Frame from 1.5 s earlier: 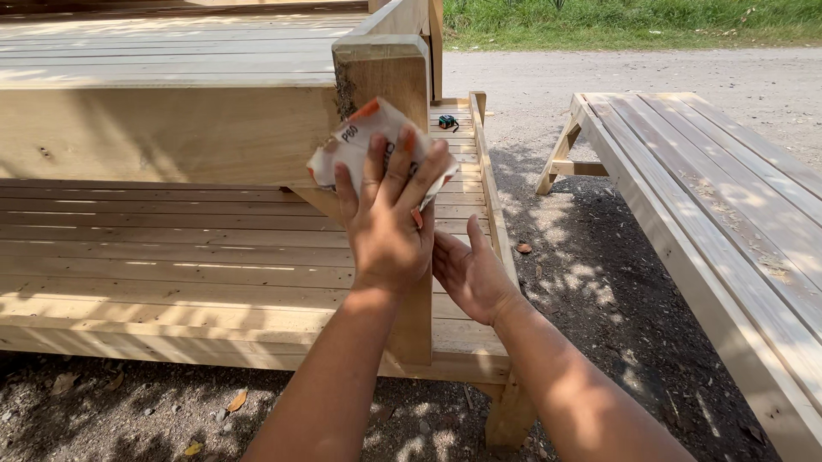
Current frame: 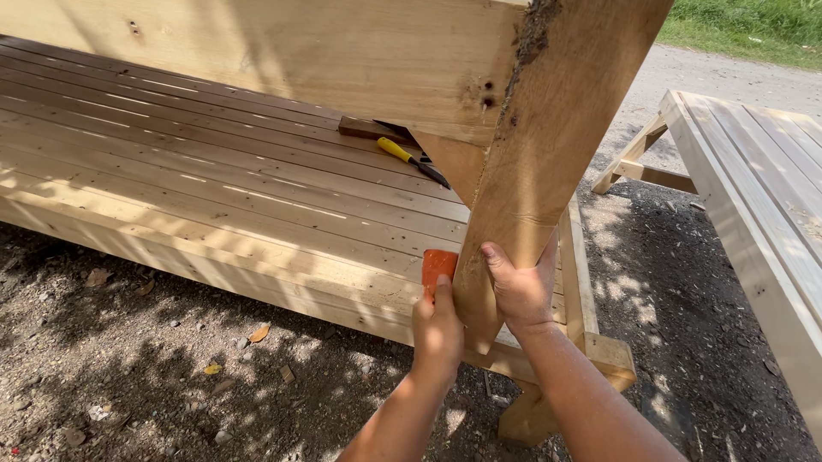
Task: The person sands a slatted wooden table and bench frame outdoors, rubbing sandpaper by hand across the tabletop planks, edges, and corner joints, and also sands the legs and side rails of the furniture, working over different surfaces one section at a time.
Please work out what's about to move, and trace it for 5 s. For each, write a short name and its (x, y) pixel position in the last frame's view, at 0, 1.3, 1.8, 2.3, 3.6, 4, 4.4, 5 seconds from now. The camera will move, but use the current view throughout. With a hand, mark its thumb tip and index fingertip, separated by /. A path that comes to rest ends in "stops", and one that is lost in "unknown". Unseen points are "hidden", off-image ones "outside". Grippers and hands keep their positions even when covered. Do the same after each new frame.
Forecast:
orange and white sandpaper sheet: (438, 271) (463, 344) (466, 337) (477, 249) (524, 114) outside (492, 225) (337, 70)
left hand: (444, 279)/(467, 288) (476, 368)/(509, 341) (477, 354)/(508, 339) (476, 293)/(520, 283) (546, 174)/(594, 120) (607, 50)/outside (515, 239)/(510, 193) (372, 92)/(363, 59)
right hand: (483, 245)/(520, 213) (592, 256)/(530, 233) (591, 290)/(548, 285) (572, 305)/(533, 302) (572, 224)/(506, 217) (613, 197)/(519, 198) (563, 187)/(512, 178) (521, 175)/(516, 170)

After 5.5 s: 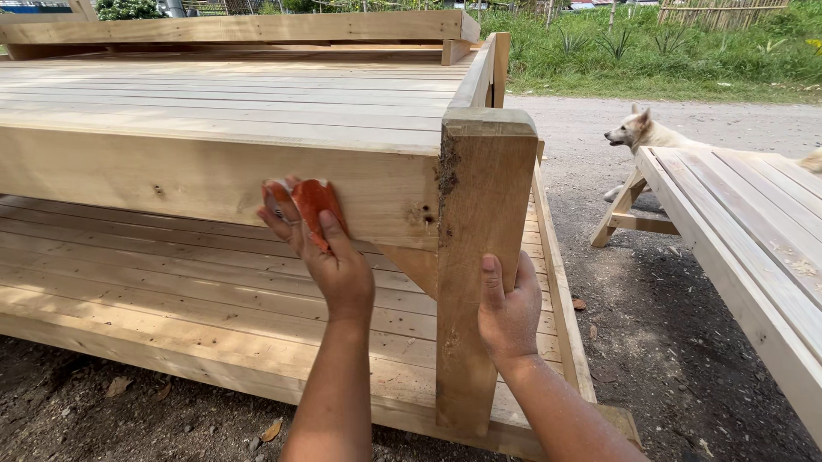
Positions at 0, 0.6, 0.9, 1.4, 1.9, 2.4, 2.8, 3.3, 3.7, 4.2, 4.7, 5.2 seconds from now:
orange and white sandpaper sheet: (308, 209) (400, 227) (404, 251) (464, 128) (468, 412) (481, 255) (477, 387) (463, 218) (464, 166) (585, 208) (466, 299) (454, 261)
left hand: (329, 210)/(303, 177) (425, 232)/(418, 189) (420, 273)/(412, 233) (490, 162)/(498, 110) (475, 442)/(515, 430) (513, 293)/(504, 272) (497, 418)/(500, 379) (501, 235)/(513, 218) (459, 160)/(433, 196) (417, 139)/(408, 149) (392, 211)/(372, 201) (388, 209)/(368, 200)
right hand: (486, 258)/(489, 253) (488, 260)/(487, 254) (492, 261)/(485, 253) (547, 241)/(484, 234) (603, 301)/(555, 301) (591, 310)/(554, 312) (589, 332)/(562, 336) (604, 260)/(572, 271) (560, 233)/(577, 208) (597, 205)/(598, 211) (456, 277)/(449, 337) (429, 223)/(413, 323)

